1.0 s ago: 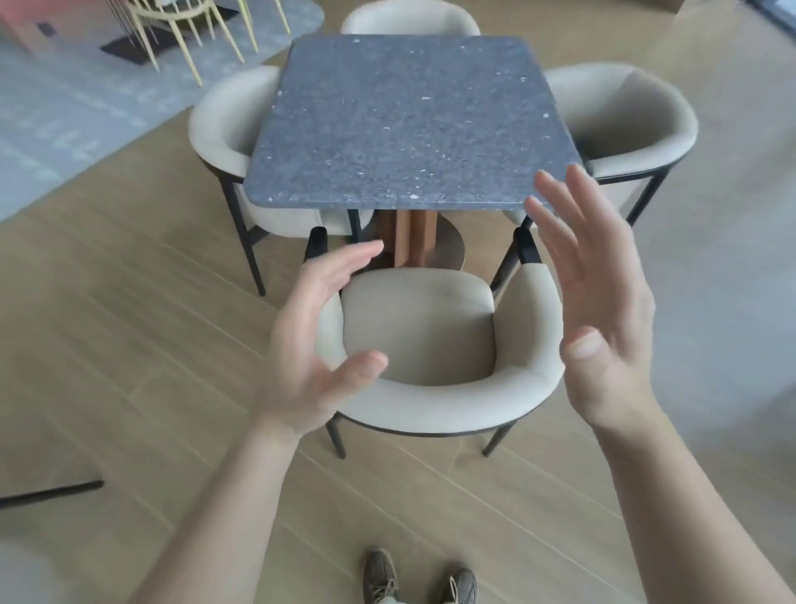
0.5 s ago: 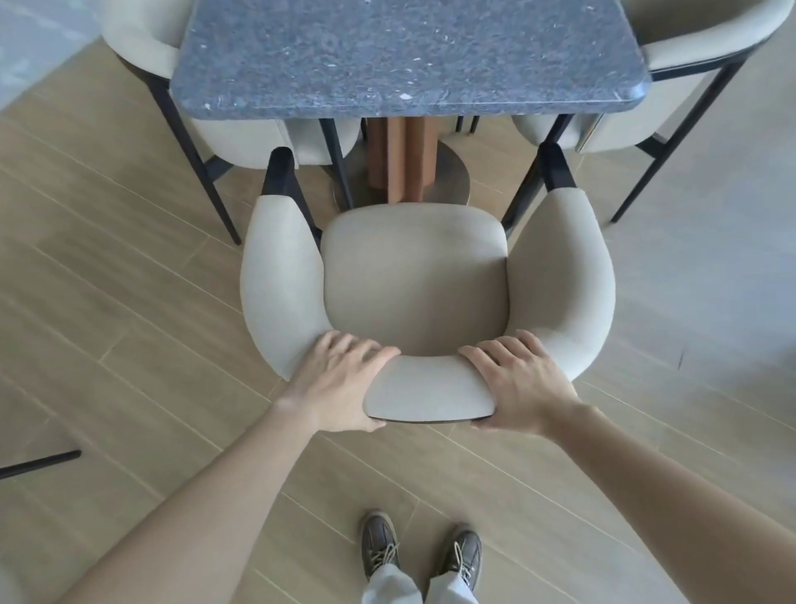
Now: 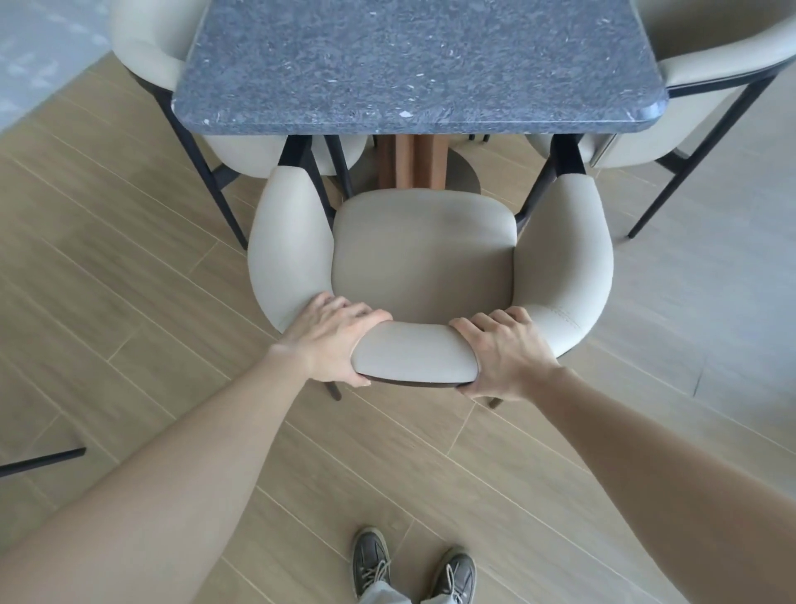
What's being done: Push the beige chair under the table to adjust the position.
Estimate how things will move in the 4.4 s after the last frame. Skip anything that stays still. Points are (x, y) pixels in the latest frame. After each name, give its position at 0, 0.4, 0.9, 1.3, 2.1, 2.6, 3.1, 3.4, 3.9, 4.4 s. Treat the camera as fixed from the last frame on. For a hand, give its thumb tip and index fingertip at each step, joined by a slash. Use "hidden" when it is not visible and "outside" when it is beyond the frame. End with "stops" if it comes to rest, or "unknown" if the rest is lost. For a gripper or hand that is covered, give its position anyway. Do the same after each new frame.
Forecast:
beige upholstered armchair: (425, 270) (432, 248) (429, 243) (456, 262) (474, 229) (468, 233) (449, 225) (453, 229) (459, 238) (451, 240)
left hand: (374, 383)/(391, 316) (386, 361)/(400, 295) (386, 358)/(402, 294) (411, 383)/(428, 324) (439, 342)/(448, 283) (427, 348)/(437, 294) (413, 338)/(424, 283) (411, 346)/(426, 291) (410, 354)/(421, 302) (401, 362)/(411, 304)
right hand: (452, 390)/(452, 328) (466, 364)/(461, 306) (467, 361)/(463, 305) (507, 394)/(504, 341) (519, 339)/(511, 290) (510, 346)/(504, 299) (494, 333)/(485, 286) (495, 343)/(492, 296) (492, 352)/(489, 302) (473, 359)/(472, 302)

